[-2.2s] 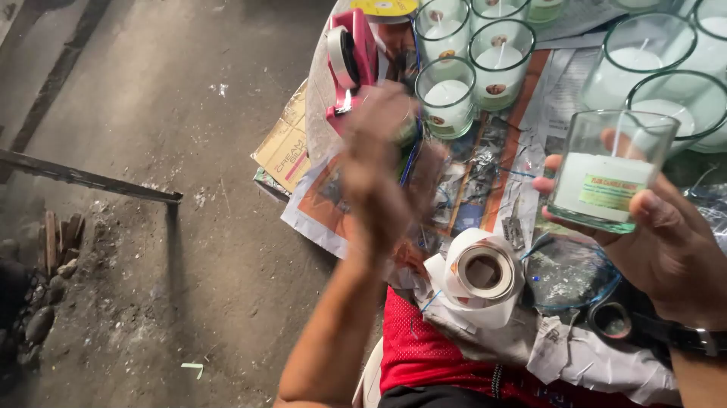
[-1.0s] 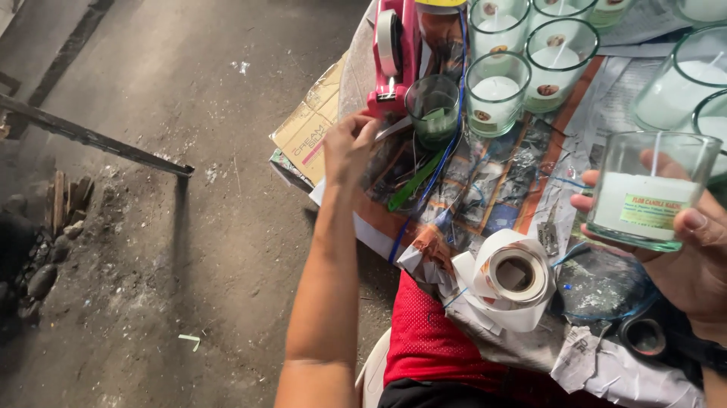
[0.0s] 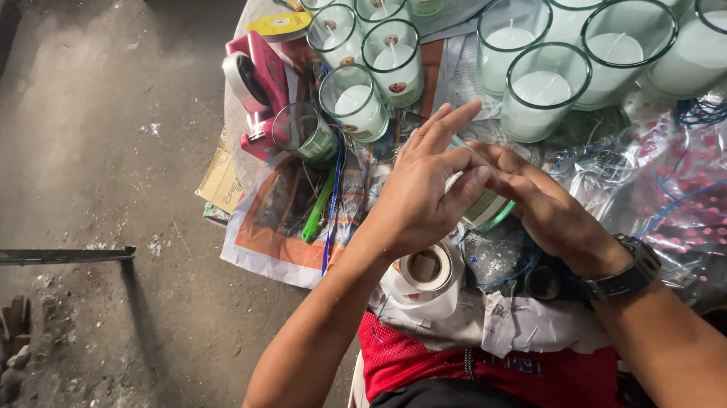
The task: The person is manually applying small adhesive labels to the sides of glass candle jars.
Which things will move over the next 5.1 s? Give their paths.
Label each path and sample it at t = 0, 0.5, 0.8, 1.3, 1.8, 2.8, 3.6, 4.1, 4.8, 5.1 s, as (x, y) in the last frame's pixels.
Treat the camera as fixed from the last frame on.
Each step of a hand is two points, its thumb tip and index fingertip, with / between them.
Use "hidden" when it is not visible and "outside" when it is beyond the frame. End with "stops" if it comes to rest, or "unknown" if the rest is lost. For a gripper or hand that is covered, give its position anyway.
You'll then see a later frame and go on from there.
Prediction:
glass jar with white candle: (482, 195) (485, 193) (479, 191) (479, 196) (474, 201) (477, 172) (454, 177) stops
roll of round stickers on white backing: (426, 272) (426, 272) (426, 272) (426, 272) (426, 272) (426, 272) (416, 269) (410, 296) (452, 282) (440, 273)
left hand: (483, 177)/(486, 183) (486, 188)/(487, 180) (474, 194)/(482, 156) (503, 186)/(482, 168) (498, 165)/(474, 130) (484, 214)/(487, 132) (387, 246)/(375, 241) (303, 247)/(302, 239) (239, 239)/(231, 215) (258, 243)/(243, 204)
right hand: (501, 173)/(470, 146) (499, 168)/(469, 146) (503, 176)/(452, 149) (466, 214)/(452, 138) (461, 221)/(451, 170) (503, 187)/(501, 180) (431, 316)/(403, 282) (446, 320)/(443, 273) (480, 309)/(478, 258) (467, 294)/(447, 260)

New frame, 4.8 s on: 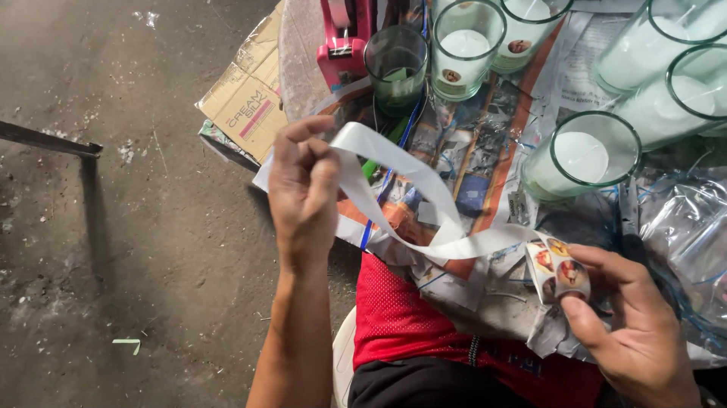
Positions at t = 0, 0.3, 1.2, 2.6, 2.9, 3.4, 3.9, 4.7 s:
glass jar with white candle: (579, 159) (579, 159) (579, 159) (579, 159) (579, 159) (579, 159) (590, 156) (617, 197)
roll of round stickers on white backing: (554, 269) (540, 257) (530, 254) (533, 242) (536, 253) stops
small round picture sticker: hidden hidden (529, 249) (547, 306) (561, 269) (557, 260) (513, 206) (634, 206)
left hand: (331, 158)/(330, 127) (361, 169)/(347, 118) (541, 265)/(528, 249) (548, 296)/(550, 240) (549, 259)/(543, 248) (541, 257)/(531, 248) (494, 210)/(488, 210) (619, 204)/(604, 193)
right hand: (570, 303)/(579, 251) (558, 285)/(551, 245) (560, 277)/(581, 235) (555, 304)/(553, 314) (580, 273)/(563, 269) (566, 275)/(569, 262) (563, 208)/(636, 118) (687, 184)/(630, 137)

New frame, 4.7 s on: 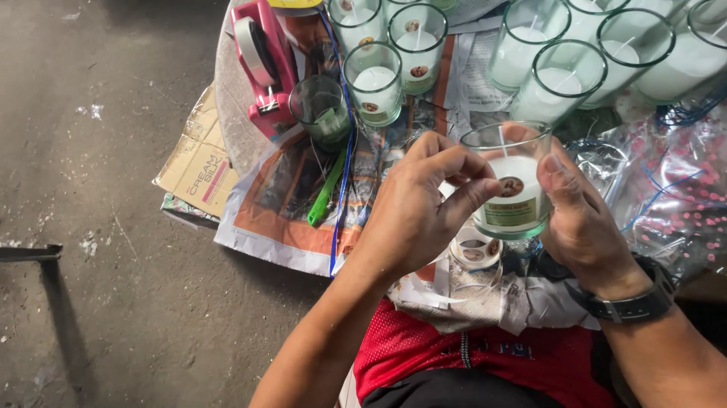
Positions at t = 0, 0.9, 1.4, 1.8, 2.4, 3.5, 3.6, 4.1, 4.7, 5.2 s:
glass jar with white candle: (508, 181) (504, 173) (514, 171) (538, 167) outside outside stops
glass jar with white candle: (528, 43) (528, 43) (528, 43) (528, 43) (528, 43) (526, 25) (504, 19) (541, 158) (550, 150) (550, 150)
left hand: (497, 188)/(487, 182) (488, 176)/(477, 175) (493, 181)/(460, 181) (561, 221)/(521, 99) outside (524, 46)/(507, 31) (503, 43)/(486, 28) (522, 195)/(509, 173) (332, 129)/(323, 112) (331, 138)/(333, 123)
right hand: (544, 160)/(505, 132) (508, 176)/(506, 126) (525, 184)/(521, 120) (517, 225)/(555, 112) (627, 115)/(630, 96) (599, 112)/(602, 68) (599, 103)/(603, 67) (584, 122)/(579, 98) (578, 122)/(570, 102) (572, 127)/(567, 104)

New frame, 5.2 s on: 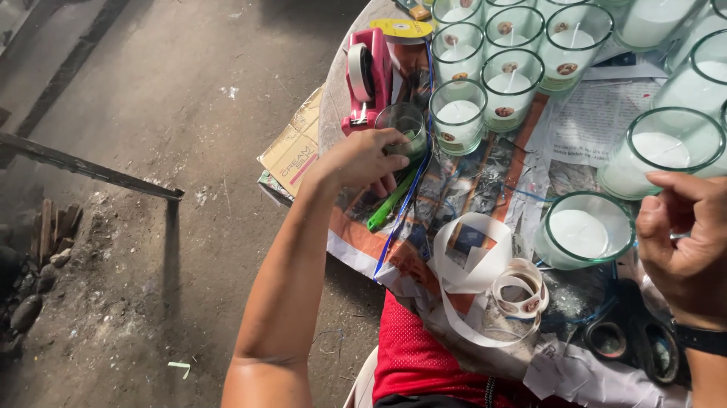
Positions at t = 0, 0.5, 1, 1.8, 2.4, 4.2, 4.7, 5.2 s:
glass jar with white candle: (582, 231) (582, 231) (582, 231) (582, 231) (582, 231) (593, 247) (623, 264) (640, 274)
green rectangular paper label: hidden hidden (397, 123) (551, 220) (522, 208) (588, 276) (630, 291) (655, 301)
left hand: (403, 163)/(408, 149) (403, 146)/(395, 146) (389, 119)/(385, 123) (530, 235)/(567, 160) (489, 212)/(488, 204) (567, 262)/(544, 261) (353, 98)/(343, 107) (355, 106)/(339, 134)
right hand: (656, 204)/(657, 179) (656, 202)/(658, 179) (653, 200)/(656, 180) (552, 233)/(558, 227) (596, 264)/(669, 200) (596, 285)/(623, 205) unknown

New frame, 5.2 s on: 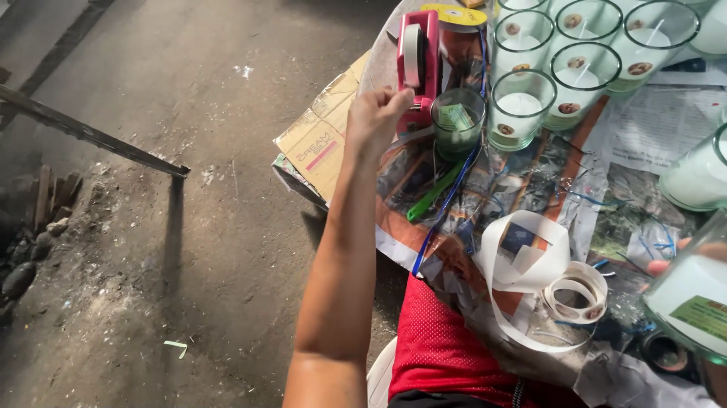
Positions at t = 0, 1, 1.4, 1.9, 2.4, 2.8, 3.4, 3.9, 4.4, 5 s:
glass jar with white candle: (695, 289) (695, 284) (719, 301) outside (715, 271) (705, 289) (684, 284) (642, 273) (636, 290) (652, 289)
green rectangular paper label: (701, 317) (672, 314) (701, 342) outside (718, 297) (722, 309) (701, 303) (653, 294) hidden hidden
left hand: (410, 90)/(391, 118) (659, 329)/(615, 301) (654, 323)/(583, 270) outside/(675, 281) (679, 402)/(723, 334) (414, 82)/(396, 109) (410, 118)/(412, 135) (504, 166)/(505, 178) (706, 280)/(687, 288) (687, 288)/(693, 279)
right hand: (708, 272)/(686, 247) (682, 318)/(713, 226) outside/(702, 234) outside outside/(677, 248) outside/(683, 247) (724, 271)/(691, 241) (693, 286)/(656, 244) (679, 284)/(645, 242) (704, 275)/(648, 238)

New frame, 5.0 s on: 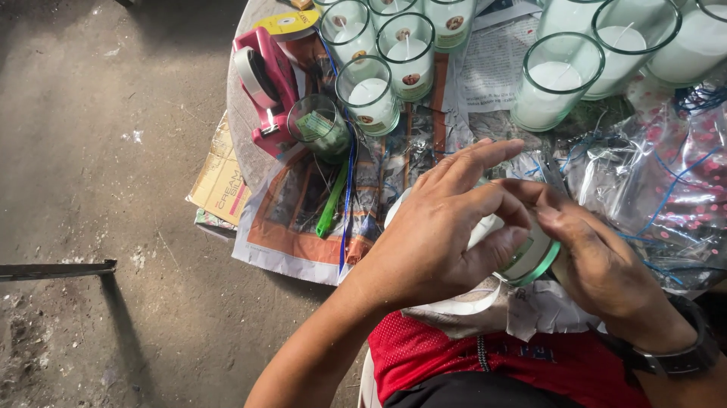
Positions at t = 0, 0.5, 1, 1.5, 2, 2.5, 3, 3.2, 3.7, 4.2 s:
glass jar with white candle: (513, 236) (514, 241) (509, 236) (514, 227) (523, 225) (529, 188) (509, 142) (491, 151) stops
roll of round stickers on white backing: (482, 254) (482, 254) (482, 254) (482, 254) (482, 254) (482, 254) (482, 254) (499, 242) (490, 243) (484, 233)
green rectangular paper label: hidden (511, 261) (505, 257) (517, 257) (529, 256) hidden hidden hidden hidden hidden
left hand: (519, 235)/(524, 223) (514, 244)/(513, 225) (512, 212)/(503, 149) (542, 244)/(519, 173) (527, 241)/(513, 154) (545, 233)/(562, 127) (529, 188)/(529, 103) (468, 212)/(451, 185) (422, 268)/(420, 260) (433, 251)/(420, 206)
right hand: (546, 207)/(500, 187) (521, 262)/(494, 192) (509, 263)/(499, 192) (509, 262)/(506, 188) (546, 247)/(525, 178) (623, 175)/(607, 150) (490, 262)/(485, 227) (516, 256)/(518, 240) (488, 273)/(474, 262) (491, 268)/(478, 264)

